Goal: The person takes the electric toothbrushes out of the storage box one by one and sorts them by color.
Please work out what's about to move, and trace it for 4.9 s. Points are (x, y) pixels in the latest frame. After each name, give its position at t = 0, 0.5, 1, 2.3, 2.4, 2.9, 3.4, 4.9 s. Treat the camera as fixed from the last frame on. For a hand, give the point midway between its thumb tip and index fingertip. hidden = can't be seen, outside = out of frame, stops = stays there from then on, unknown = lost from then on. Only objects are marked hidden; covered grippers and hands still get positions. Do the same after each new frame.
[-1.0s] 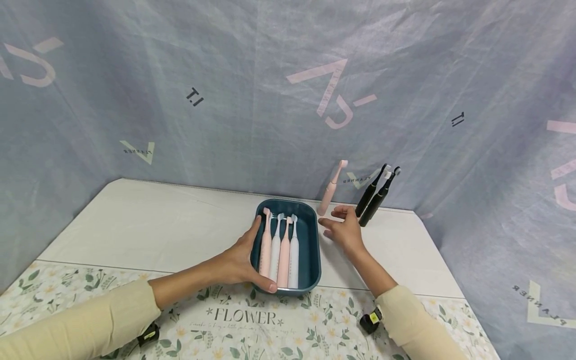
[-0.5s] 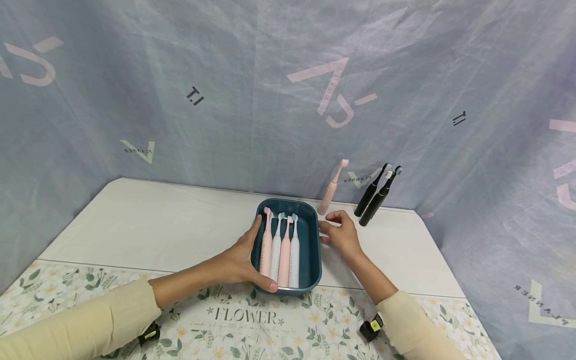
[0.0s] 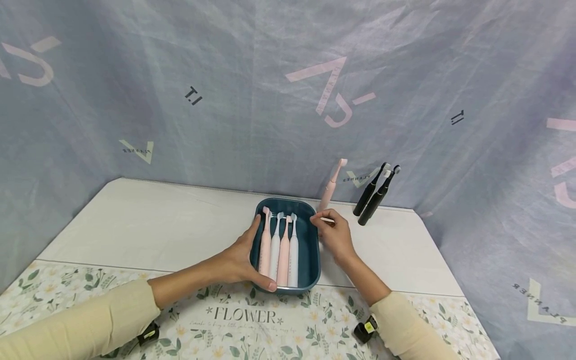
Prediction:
pink electric toothbrush: (284, 254) (284, 254) (284, 254) (291, 253) (291, 253) (291, 253) (291, 251) (302, 241)
right hand: (313, 219) (296, 228) (288, 239) (290, 245) (290, 244) (291, 244) (290, 243) (308, 231)

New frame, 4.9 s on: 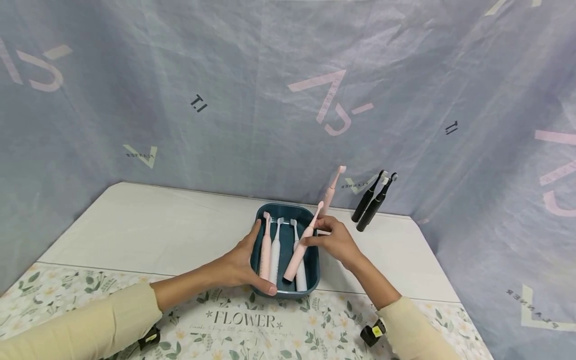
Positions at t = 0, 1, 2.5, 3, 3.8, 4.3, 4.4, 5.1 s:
pink electric toothbrush: (302, 245) (320, 223) (349, 208) (353, 206) (354, 206) (350, 205) (348, 204) (344, 197)
right hand: (308, 236) (328, 218) (354, 204) (358, 202) (353, 205) (351, 203) (349, 201) (345, 194)

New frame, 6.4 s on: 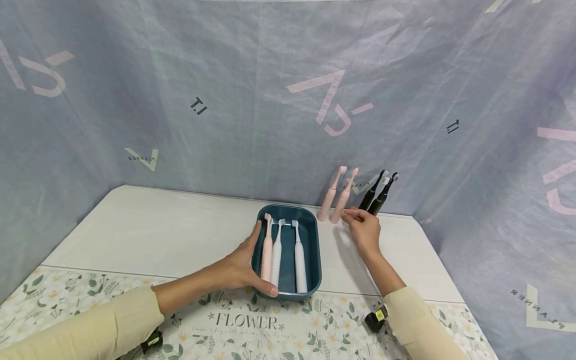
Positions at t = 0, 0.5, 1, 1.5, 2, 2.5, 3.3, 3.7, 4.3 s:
right hand: (345, 212) (337, 221) (324, 220) (309, 221) (294, 230) (290, 226) (284, 226) (275, 233) (268, 246)

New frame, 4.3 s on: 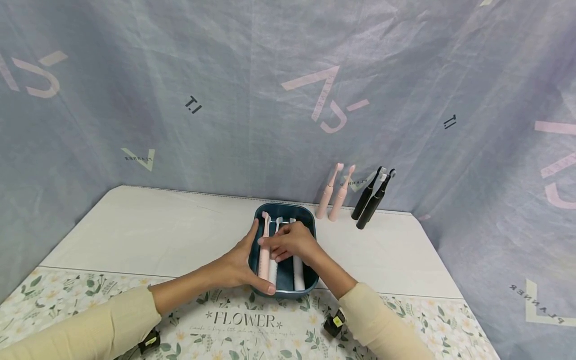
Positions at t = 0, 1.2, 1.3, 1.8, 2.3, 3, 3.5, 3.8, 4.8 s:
pink electric toothbrush: (265, 249) (270, 247) (271, 247) (274, 245) (284, 243) (304, 232) (320, 224) (326, 220) (339, 205)
right hand: (265, 244) (269, 241) (271, 241) (275, 240) (284, 238) (304, 226) (320, 219) (327, 215) (341, 201)

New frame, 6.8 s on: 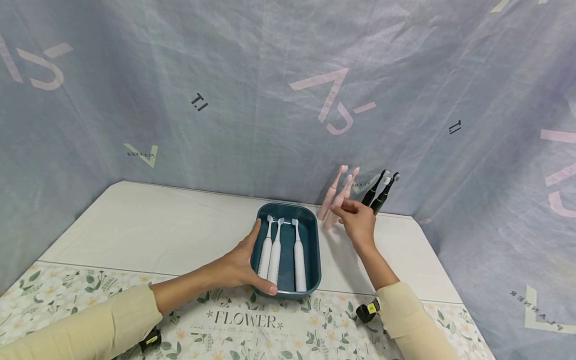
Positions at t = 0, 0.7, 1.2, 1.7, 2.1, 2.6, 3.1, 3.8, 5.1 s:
right hand: (337, 204) (336, 209) (336, 218) (328, 224) (320, 221) (304, 224) (296, 238) (295, 251) (297, 246)

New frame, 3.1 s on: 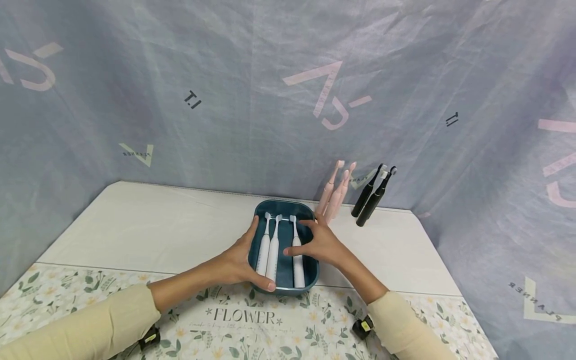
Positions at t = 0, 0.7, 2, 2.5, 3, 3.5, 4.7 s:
white electric toothbrush: (297, 253) (298, 253) (298, 246) (303, 239) (309, 236) (314, 229) (334, 211)
right hand: (294, 234) (293, 248) (295, 243) (301, 233) (307, 227) (315, 222) (335, 205)

